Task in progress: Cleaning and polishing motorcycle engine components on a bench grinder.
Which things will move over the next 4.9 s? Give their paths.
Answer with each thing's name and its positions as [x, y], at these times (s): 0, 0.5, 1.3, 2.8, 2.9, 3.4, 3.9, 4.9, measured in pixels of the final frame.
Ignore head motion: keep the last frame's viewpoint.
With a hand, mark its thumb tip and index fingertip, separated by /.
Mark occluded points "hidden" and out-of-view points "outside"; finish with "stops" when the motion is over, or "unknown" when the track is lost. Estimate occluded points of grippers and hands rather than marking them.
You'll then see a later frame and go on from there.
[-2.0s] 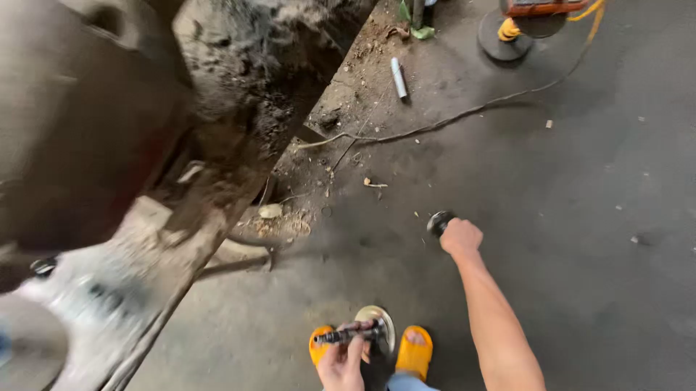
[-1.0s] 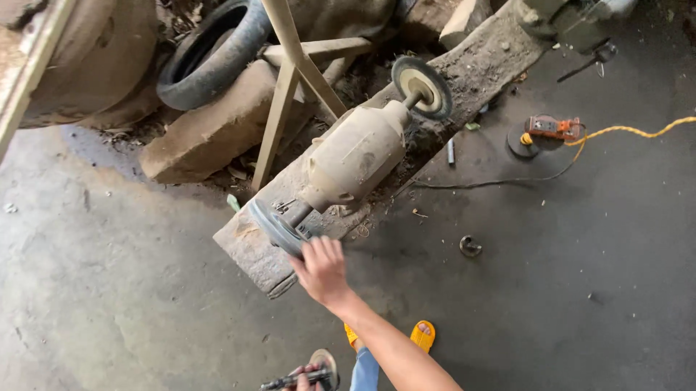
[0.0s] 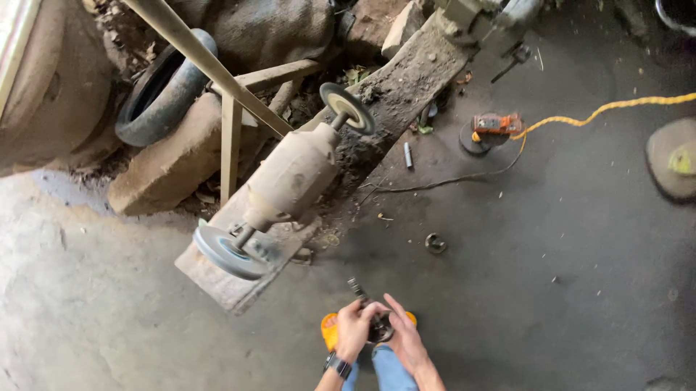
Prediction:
metal crankshaft half with long stepped shaft: [372, 316] [443, 302] [385, 139] [398, 180] [396, 169] [394, 168] [398, 158] [391, 149]
left hand: [374, 305]/[377, 307] [448, 299]/[442, 302] [376, 155]/[376, 152] [387, 200]/[393, 174] [382, 183]/[375, 161] [378, 182]/[379, 169] [379, 170]/[376, 166] [381, 162]/[374, 159]
right hand: [393, 314]/[386, 297] [458, 314]/[449, 308] [394, 129]/[384, 138] [419, 182]/[407, 190] [414, 164]/[401, 173] [409, 162]/[397, 169] [411, 149]/[400, 159] [403, 134]/[390, 141]

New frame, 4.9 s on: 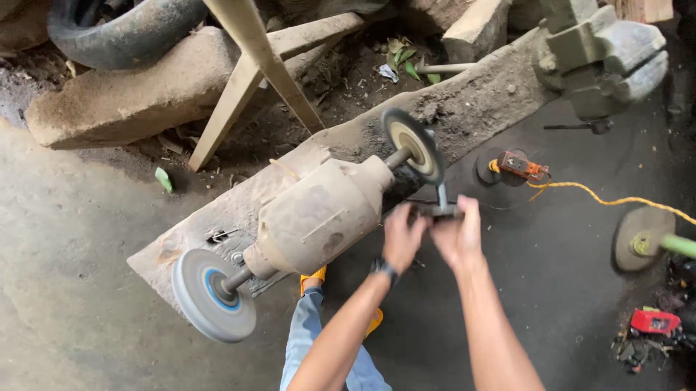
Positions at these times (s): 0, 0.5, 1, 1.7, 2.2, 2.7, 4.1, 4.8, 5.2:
metal crankshaft half with long stepped shaft: [442, 205] [449, 246] [440, 196] [441, 268] [444, 211] [442, 273] [456, 239] [450, 184] [455, 182]
left hand: [425, 218]/[417, 209] [426, 259]/[433, 245] [419, 201]/[416, 197] [430, 290]/[442, 272] [417, 224]/[425, 208] [440, 299]/[451, 276] [445, 254]/[439, 255] [427, 197]/[423, 195] [434, 200]/[427, 200]
right hand: [462, 194]/[440, 191] [469, 241]/[450, 243] [458, 186]/[437, 182] [469, 265]/[440, 260] [462, 204]/[436, 205] [459, 273]/[443, 273] [470, 253]/[477, 236] [461, 196]/[460, 188] [461, 192]/[468, 194]

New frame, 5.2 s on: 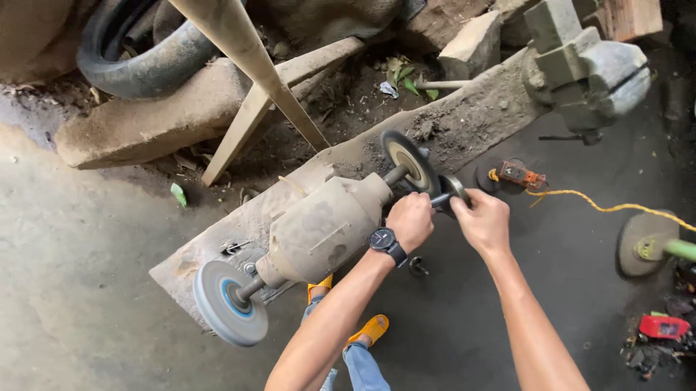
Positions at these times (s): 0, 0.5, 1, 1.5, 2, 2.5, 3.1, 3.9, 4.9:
metal crankshaft half with long stepped shaft: [449, 194] [448, 196] [450, 194] [446, 196] [444, 282] [439, 215] [439, 212] [418, 212] [452, 255]
left hand: [430, 211]/[424, 211] [432, 208]/[425, 209] [426, 218]/[424, 207] [430, 205]/[425, 211] [429, 280]/[428, 280] [421, 208]/[417, 207] [424, 210]/[421, 211] [410, 219]/[406, 214] [429, 249]/[435, 227]
right hand: [456, 203]/[462, 205] [446, 211]/[449, 192] [454, 203]/[457, 197] [454, 200]/[456, 196] [457, 287]/[450, 279] [435, 213]/[433, 217] [434, 217]/[438, 224] [413, 212]/[418, 217] [453, 270]/[450, 261]

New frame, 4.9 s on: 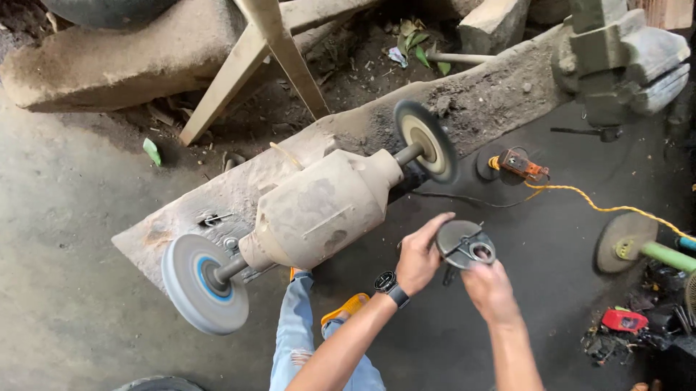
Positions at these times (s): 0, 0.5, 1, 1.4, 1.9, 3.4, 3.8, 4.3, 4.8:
metal crankshaft half with long stepped shaft: [463, 245] [458, 192] [423, 195] [445, 207] [442, 203] [440, 201] [424, 194] [448, 197] [444, 206]
left hand: [439, 237]/[450, 213] [428, 192]/[436, 195] [402, 205]/[410, 207] [418, 222]/[428, 222] [416, 207]/[422, 206] [435, 209]/[436, 198] [431, 214]/[424, 196] [454, 216]/[448, 194] [445, 225]/[439, 206]
right hand: [461, 262]/[458, 252] [440, 200]/[442, 191] [414, 210]/[419, 201] [439, 225]/[438, 212] [424, 214]/[428, 205] [468, 197]/[443, 189] [432, 198]/[430, 185] [461, 199]/[454, 186] [470, 205]/[450, 195]

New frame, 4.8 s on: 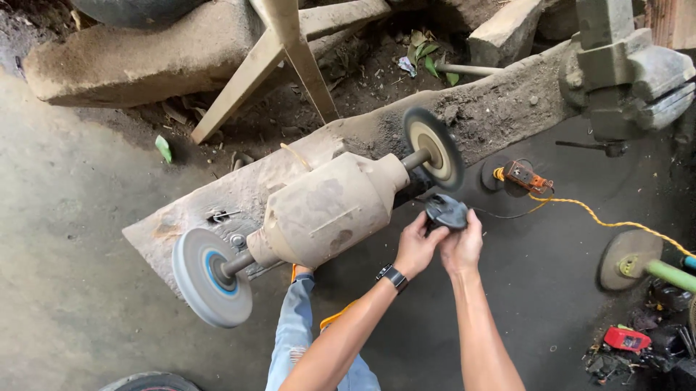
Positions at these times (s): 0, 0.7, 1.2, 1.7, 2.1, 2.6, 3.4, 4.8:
metal crankshaft half with long stepped shaft: [446, 212] [460, 200] [427, 244] [378, 271] [384, 244] [376, 251] stops
metal crankshaft half with tapered shaft: hidden hidden hidden [410, 262] [410, 262] [412, 262] [458, 382] [450, 250]
left hand: [446, 230]/[441, 211] [451, 213]/[455, 197] [432, 279]/[430, 259] [382, 297]/[382, 289] [409, 278]/[411, 266] [411, 285]/[413, 276] [429, 372]/[440, 368] [425, 257]/[436, 234]
right hand: [471, 211]/[451, 201] [486, 200]/[469, 187] [465, 261]/[439, 248] [385, 284]/[387, 291] [377, 244]/[374, 244] [413, 254]/[409, 257] [466, 351]/[441, 339] [463, 241]/[446, 240]

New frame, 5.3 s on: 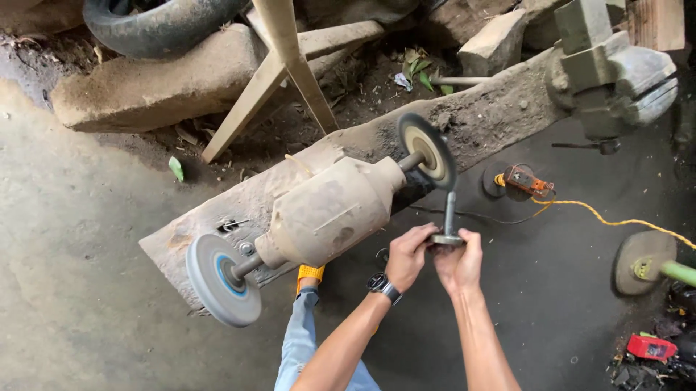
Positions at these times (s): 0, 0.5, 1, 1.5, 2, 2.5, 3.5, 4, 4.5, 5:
metal crankshaft half with tapered shaft: [448, 232] [451, 212] [451, 240] [450, 195] [452, 250] [448, 200] [454, 220] [454, 229] [454, 231] [452, 209]
left hand: [425, 239]/[434, 226] [430, 221]/[425, 208] [429, 248]/[436, 234] [429, 202]/[427, 202] [428, 261]/[442, 244] [427, 207]/[430, 207] [427, 225]/[433, 217] [436, 246]/[436, 225] [432, 242]/[437, 229] [432, 222]/[427, 211]
right hand: [464, 230]/[445, 228] [468, 200]/[451, 201] [469, 234]/[450, 237] [469, 185]/[450, 190] [471, 245]/[446, 244] [467, 190]/[446, 188] [472, 214]/[450, 209] [475, 226]/[451, 223] [473, 228]/[452, 227] [470, 201]/[443, 196]

